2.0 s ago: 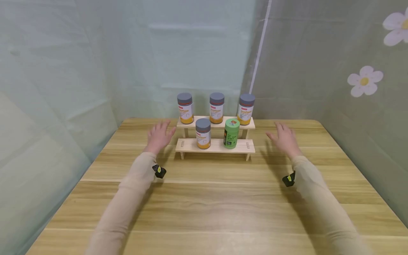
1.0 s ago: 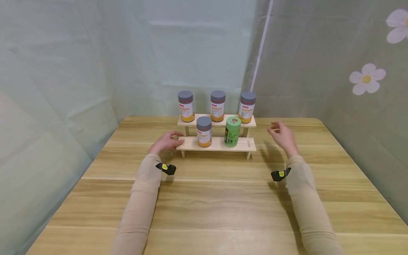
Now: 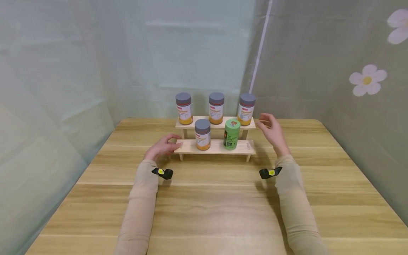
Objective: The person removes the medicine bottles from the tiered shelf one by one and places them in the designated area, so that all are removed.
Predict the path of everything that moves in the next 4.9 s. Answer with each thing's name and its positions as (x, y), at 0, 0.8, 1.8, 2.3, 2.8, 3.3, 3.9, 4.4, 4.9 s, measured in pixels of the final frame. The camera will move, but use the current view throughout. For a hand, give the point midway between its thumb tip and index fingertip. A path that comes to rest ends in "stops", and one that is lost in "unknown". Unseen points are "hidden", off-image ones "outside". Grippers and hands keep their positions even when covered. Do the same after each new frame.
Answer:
white and orange medicine bottle with gray cap: (246, 110) (246, 110) (246, 110) (250, 110) (255, 108) (263, 108) (267, 111) (270, 114) (270, 116)
right hand: (252, 118) (245, 110) (241, 110) (245, 110) (250, 109) (258, 109) (262, 112) (265, 114) (266, 116)

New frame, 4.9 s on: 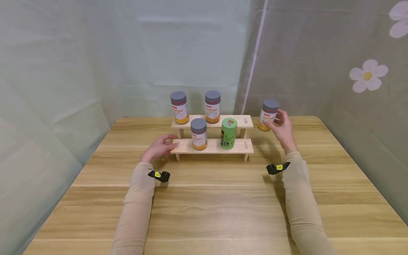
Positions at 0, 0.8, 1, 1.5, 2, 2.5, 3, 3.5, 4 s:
white and orange medicine bottle with gray cap: (268, 115) (266, 120) (264, 123) (265, 127) (262, 131) stops
right hand: (263, 115) (262, 120) (260, 123) (261, 126) (257, 129) (258, 130) (259, 130) (264, 124) (268, 118)

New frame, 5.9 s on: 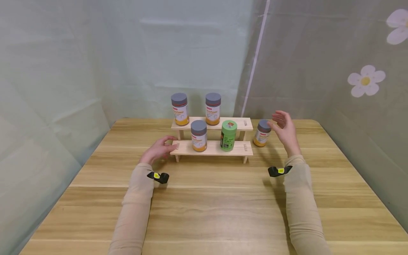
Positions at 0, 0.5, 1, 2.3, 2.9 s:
right hand: (266, 116) (265, 116) (267, 116) (244, 105) (224, 98)

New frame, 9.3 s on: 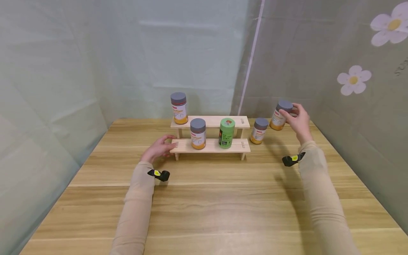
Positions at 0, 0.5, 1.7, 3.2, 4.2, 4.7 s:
white and orange medicine bottle with gray cap: (280, 115) (279, 123) (275, 130) stops
right hand: (280, 106) (276, 115) (272, 122) (275, 118) (269, 111) (259, 104)

